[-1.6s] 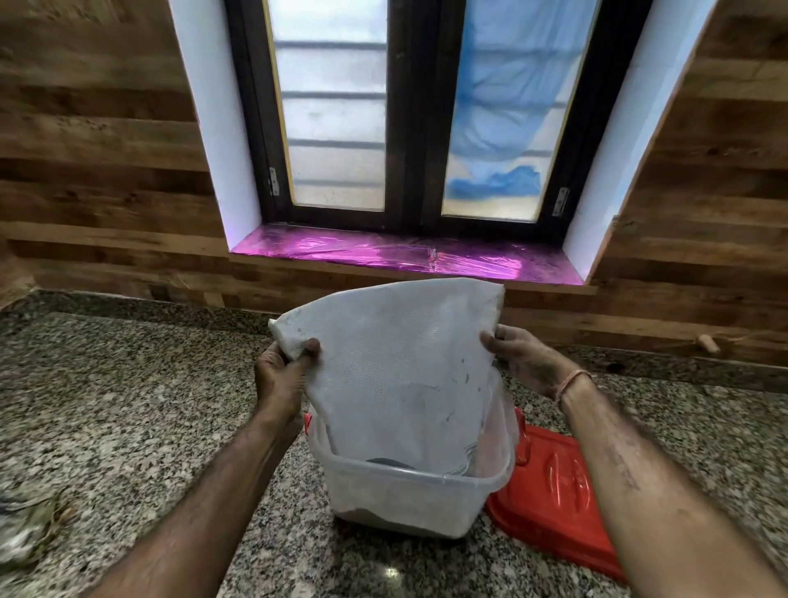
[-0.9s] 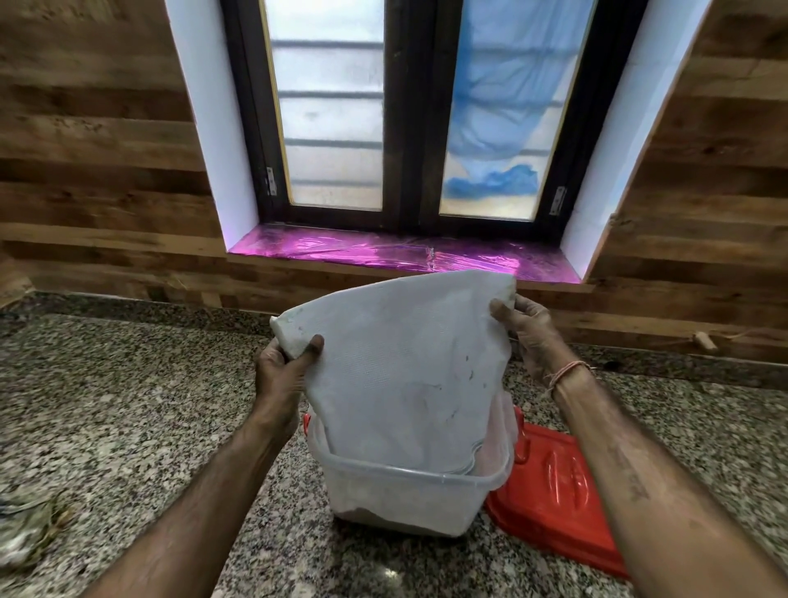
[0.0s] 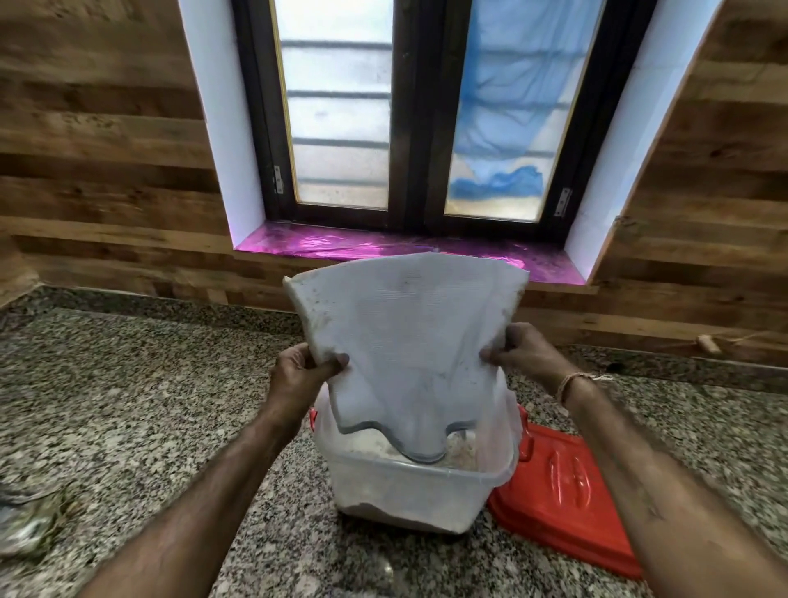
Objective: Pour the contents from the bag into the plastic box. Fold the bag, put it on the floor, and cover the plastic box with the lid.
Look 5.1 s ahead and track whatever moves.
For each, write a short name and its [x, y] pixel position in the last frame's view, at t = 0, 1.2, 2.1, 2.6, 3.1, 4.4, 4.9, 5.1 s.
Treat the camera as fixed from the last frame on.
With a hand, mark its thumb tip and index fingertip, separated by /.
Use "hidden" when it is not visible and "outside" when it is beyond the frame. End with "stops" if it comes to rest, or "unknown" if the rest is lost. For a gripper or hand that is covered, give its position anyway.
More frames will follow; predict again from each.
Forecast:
translucent white plastic bag: [409, 348] [246, 431] [243, 458] [217, 439] stops
red plastic lid: [569, 493] [569, 493] [569, 493] [569, 493] [555, 483] [515, 358] [422, 386] [425, 395]
left hand: [346, 360]/[341, 353] [147, 467]/[143, 458] [193, 458]/[183, 431] [364, 549]/[355, 523] [576, 529]/[526, 477] [486, 335]/[440, 338] [369, 357]/[348, 363] [362, 367]/[335, 370]
right hand: [480, 356]/[480, 348] [282, 344]/[273, 346] [247, 428]/[272, 400] [398, 576]/[403, 557] [601, 547]/[633, 527] [606, 365]/[628, 374] [485, 375]/[517, 397] [482, 382]/[510, 406]

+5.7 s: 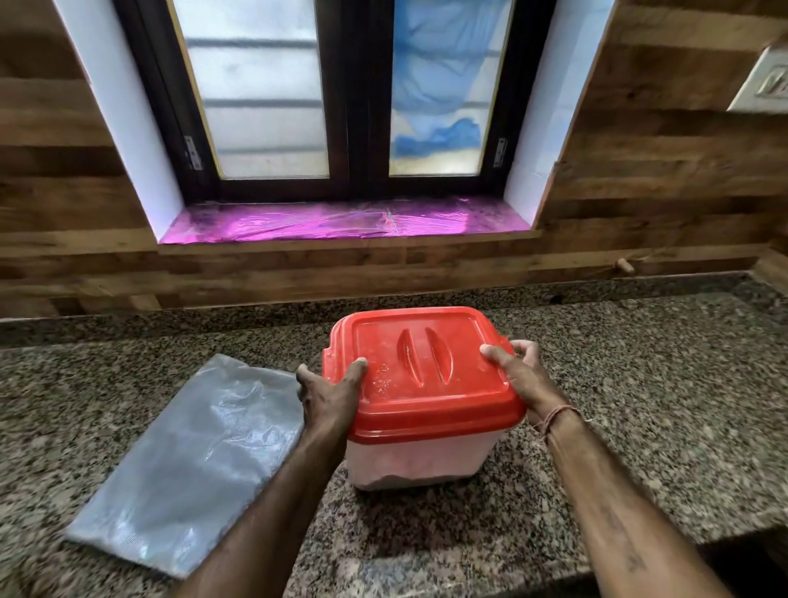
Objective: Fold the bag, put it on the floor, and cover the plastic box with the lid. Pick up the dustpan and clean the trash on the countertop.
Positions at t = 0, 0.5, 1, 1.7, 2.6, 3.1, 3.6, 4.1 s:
translucent white plastic bag: [197, 459] [197, 459] [197, 459] [197, 459] [197, 459] [197, 459] [239, 472] [253, 487]
clear plastic box with red handles: [419, 454] [419, 454] [419, 454] [418, 434] [389, 345] [397, 334] stops
red plastic lid: [424, 367] [424, 369] [418, 368] [415, 356] [389, 277] [395, 273] stops
left hand: [368, 355]/[320, 365] [366, 352]/[321, 355] [358, 357]/[322, 344] [362, 345]/[335, 353] [343, 264]/[314, 267] [279, 399]/[234, 400] [174, 453]/[126, 447] [152, 469]/[144, 472]
right hand: [481, 346]/[507, 343] [481, 343]/[501, 347] [485, 337]/[504, 332] [482, 337]/[488, 338] [436, 259]/[441, 267] [340, 413]/[349, 413] [253, 454]/[280, 465] [284, 462]/[283, 460]

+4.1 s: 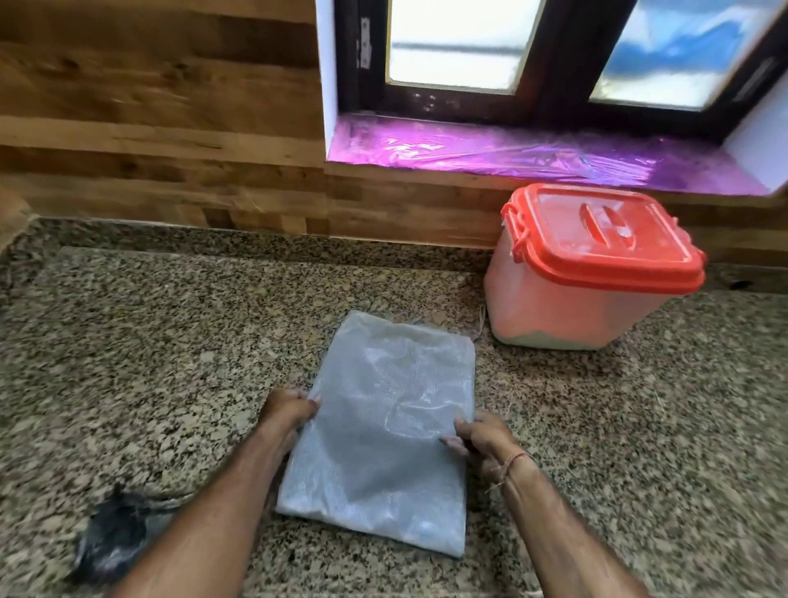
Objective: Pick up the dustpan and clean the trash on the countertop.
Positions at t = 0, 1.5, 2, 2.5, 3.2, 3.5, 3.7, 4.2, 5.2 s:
translucent white plastic bag: [388, 429] [404, 439] [407, 453] [409, 464] [398, 442] [400, 387] [395, 345] [388, 424] outside
left hand: [320, 406]/[316, 410] [354, 420]/[347, 428] [354, 438]/[344, 447] [352, 446]/[337, 445] [373, 420]/[368, 429] [365, 376]/[360, 387] [355, 341]/[354, 368] [357, 432]/[330, 425] outside
right hand: [455, 426]/[452, 424] [431, 452]/[431, 453] [382, 399]/[359, 388] [385, 391]/[378, 380] [442, 432]/[434, 444] [451, 383]/[448, 395] [449, 345]/[443, 366] [425, 441]/[436, 418] outside

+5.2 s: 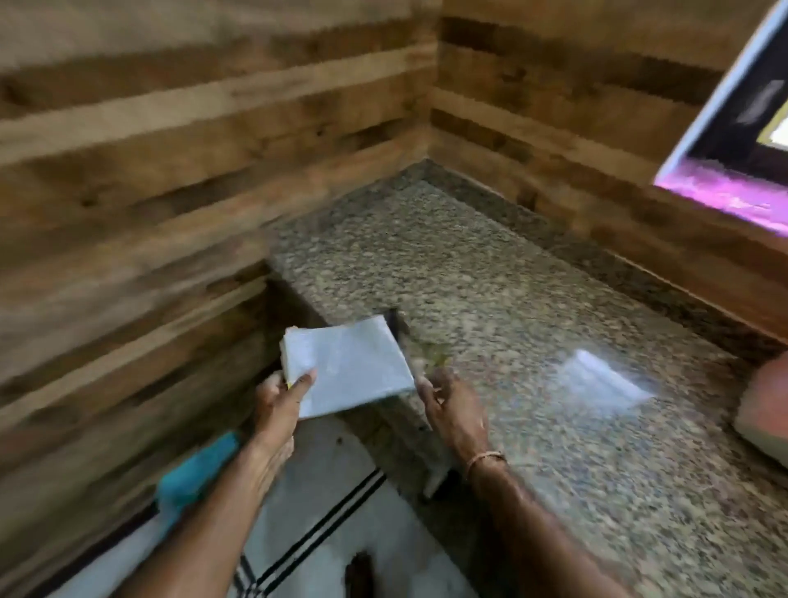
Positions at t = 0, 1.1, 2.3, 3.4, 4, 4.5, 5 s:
translucent white plastic bag: [347, 365] [120, 539] [206, 490] hidden hidden hidden hidden
blue dustpan: [195, 475] [177, 486] [254, 462] [358, 534] [406, 496] [412, 479] [451, 512]
dirty rag: [421, 348] [421, 348] [421, 348] [421, 348] [406, 348] [441, 347] [494, 426]
left hand: [316, 373]/[313, 369] [100, 557]/[94, 576] [194, 504]/[182, 507] [346, 431]/[345, 399] [399, 369]/[420, 345] [432, 355]/[444, 338] [476, 423]/[498, 407]
right hand: [420, 376]/[425, 390] [189, 537]/[226, 519] [273, 503]/[278, 506] [361, 579]/outside [393, 547]/[383, 577] [388, 536]/[380, 555] [416, 572]/[417, 570]

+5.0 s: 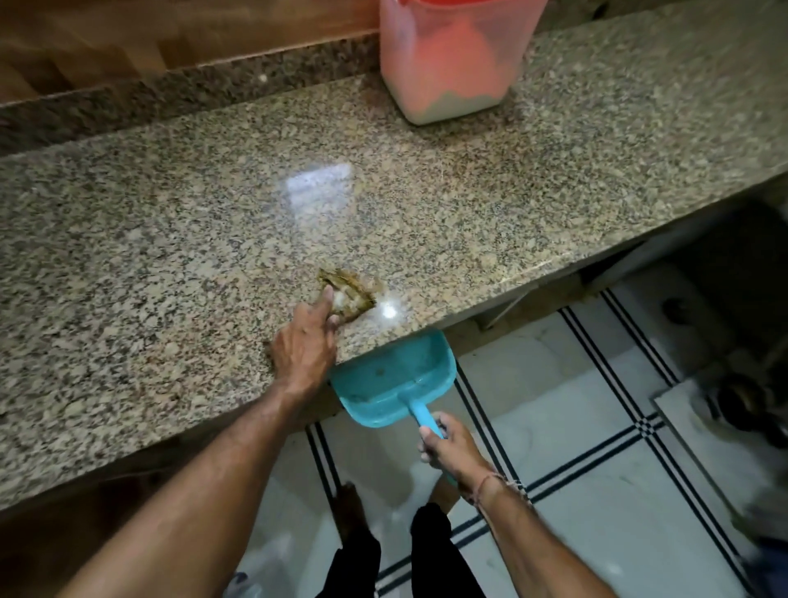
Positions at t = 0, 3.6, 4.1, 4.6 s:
blue dustpan: [394, 380] hidden [569, 292] [555, 309]
dirty rag: [342, 300] [609, 166] [650, 187] [577, 235]
left hand: [331, 316]/[326, 285] [592, 176]/[600, 177] [633, 197]/[644, 195] [558, 246]/[558, 248]

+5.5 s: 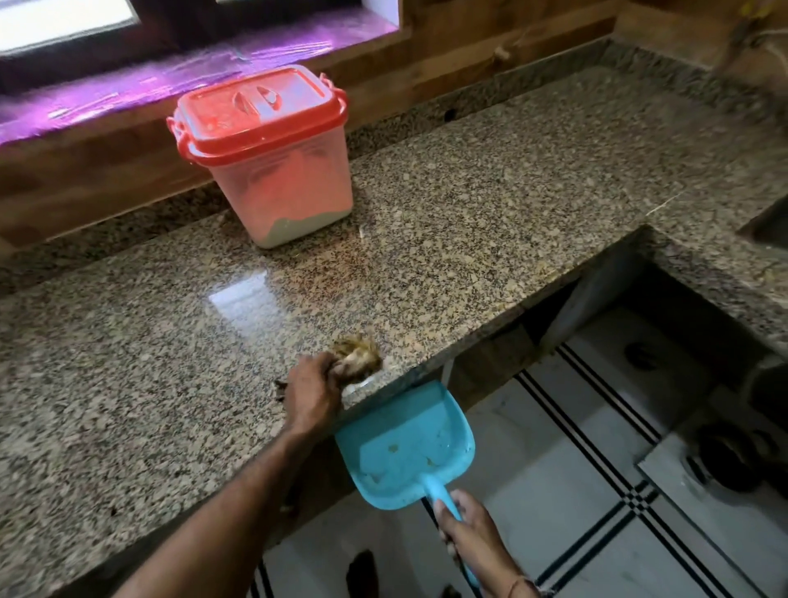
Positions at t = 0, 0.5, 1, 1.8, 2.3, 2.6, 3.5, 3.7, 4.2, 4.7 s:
blue dustpan: [406, 446] [395, 455] [407, 441] [391, 448] [400, 453] [386, 452] [308, 545] outside outside outside
dirty rag: [345, 364] [387, 346] [403, 353] [349, 358] [412, 349] [369, 379] [261, 508] outside outside outside
left hand: [337, 364]/[342, 362] [383, 353]/[376, 346] [394, 357]/[391, 373] [337, 361]/[345, 359] [407, 355]/[406, 356] [358, 385]/[357, 396] [258, 529]/[255, 518] outside outside outside
right hand: [435, 500]/[439, 514] [421, 508]/[425, 518] [433, 492]/[434, 501] [416, 496]/[416, 508] [422, 504]/[422, 512] [408, 505]/[408, 514] [341, 591]/outside outside outside outside

